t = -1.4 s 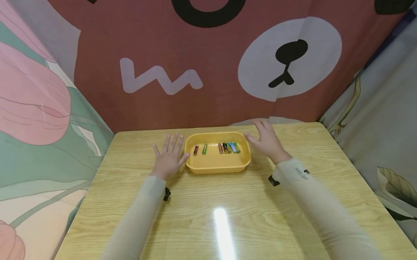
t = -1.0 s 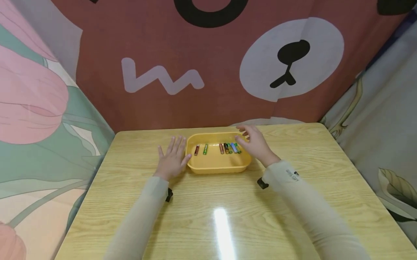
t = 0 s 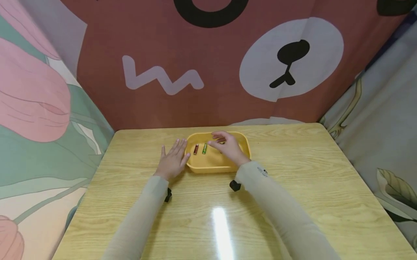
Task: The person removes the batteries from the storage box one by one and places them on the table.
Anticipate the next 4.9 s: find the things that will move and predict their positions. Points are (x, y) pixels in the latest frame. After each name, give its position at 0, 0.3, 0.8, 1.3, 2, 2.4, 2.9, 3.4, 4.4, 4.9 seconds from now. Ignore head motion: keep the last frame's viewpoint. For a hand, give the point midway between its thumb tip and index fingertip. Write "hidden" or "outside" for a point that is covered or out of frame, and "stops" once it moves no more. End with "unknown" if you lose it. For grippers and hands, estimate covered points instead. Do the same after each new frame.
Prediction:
right hand: (211, 138) (206, 137) (202, 139) (198, 142) (198, 144) stops

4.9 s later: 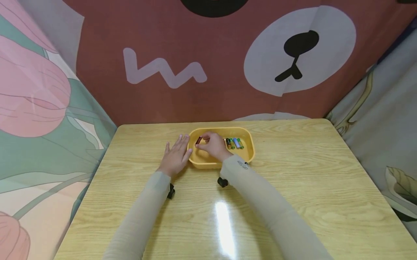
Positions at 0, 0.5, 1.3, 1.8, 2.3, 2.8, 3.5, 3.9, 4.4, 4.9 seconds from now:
dark red battery: (199, 141) (201, 141) (206, 145) (206, 149) (204, 158) (200, 168) (195, 177) (194, 180) stops
right hand: (200, 142) (202, 142) (208, 146) (208, 150) (206, 159) (201, 169) (197, 178) (195, 181) stops

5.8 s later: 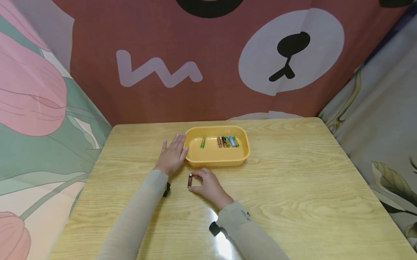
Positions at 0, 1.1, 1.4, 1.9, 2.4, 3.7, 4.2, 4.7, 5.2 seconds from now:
right hand: (191, 182) (196, 177) (197, 175) (198, 164) (203, 148) (203, 135) (203, 139) stops

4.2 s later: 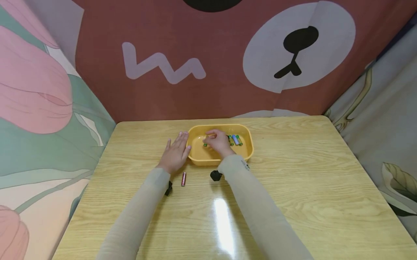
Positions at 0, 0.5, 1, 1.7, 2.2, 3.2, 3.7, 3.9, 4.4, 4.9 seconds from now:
green battery: (205, 144) (205, 144) (206, 140) (207, 140) (206, 139) (206, 131) (206, 133) (207, 135) (207, 142) (206, 151)
right hand: (206, 137) (207, 140) (207, 140) (207, 141) (206, 139) (207, 131) (207, 134) (209, 135) (209, 142) (208, 152)

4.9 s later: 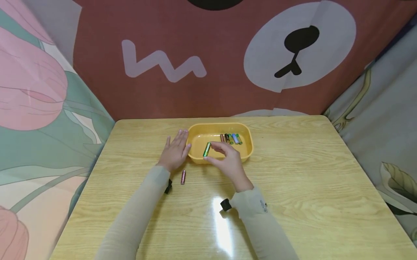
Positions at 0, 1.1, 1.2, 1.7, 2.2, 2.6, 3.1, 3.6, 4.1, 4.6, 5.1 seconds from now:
green battery: (207, 149) (199, 168) (198, 170) (195, 174) stops
right hand: (208, 150) (201, 169) (200, 171) (196, 176) (196, 176) (195, 178) (195, 179) (195, 178) (195, 178) (195, 178) (198, 173)

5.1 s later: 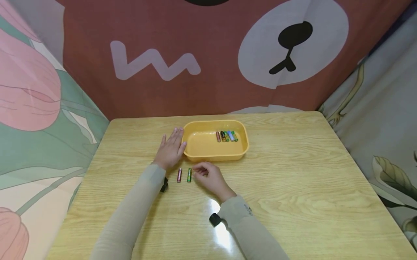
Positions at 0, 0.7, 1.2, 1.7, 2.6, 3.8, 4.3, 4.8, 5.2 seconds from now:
right hand: (194, 171) (199, 164) (209, 148) (217, 136) (218, 132) (221, 140) (222, 140) (220, 141) (217, 143)

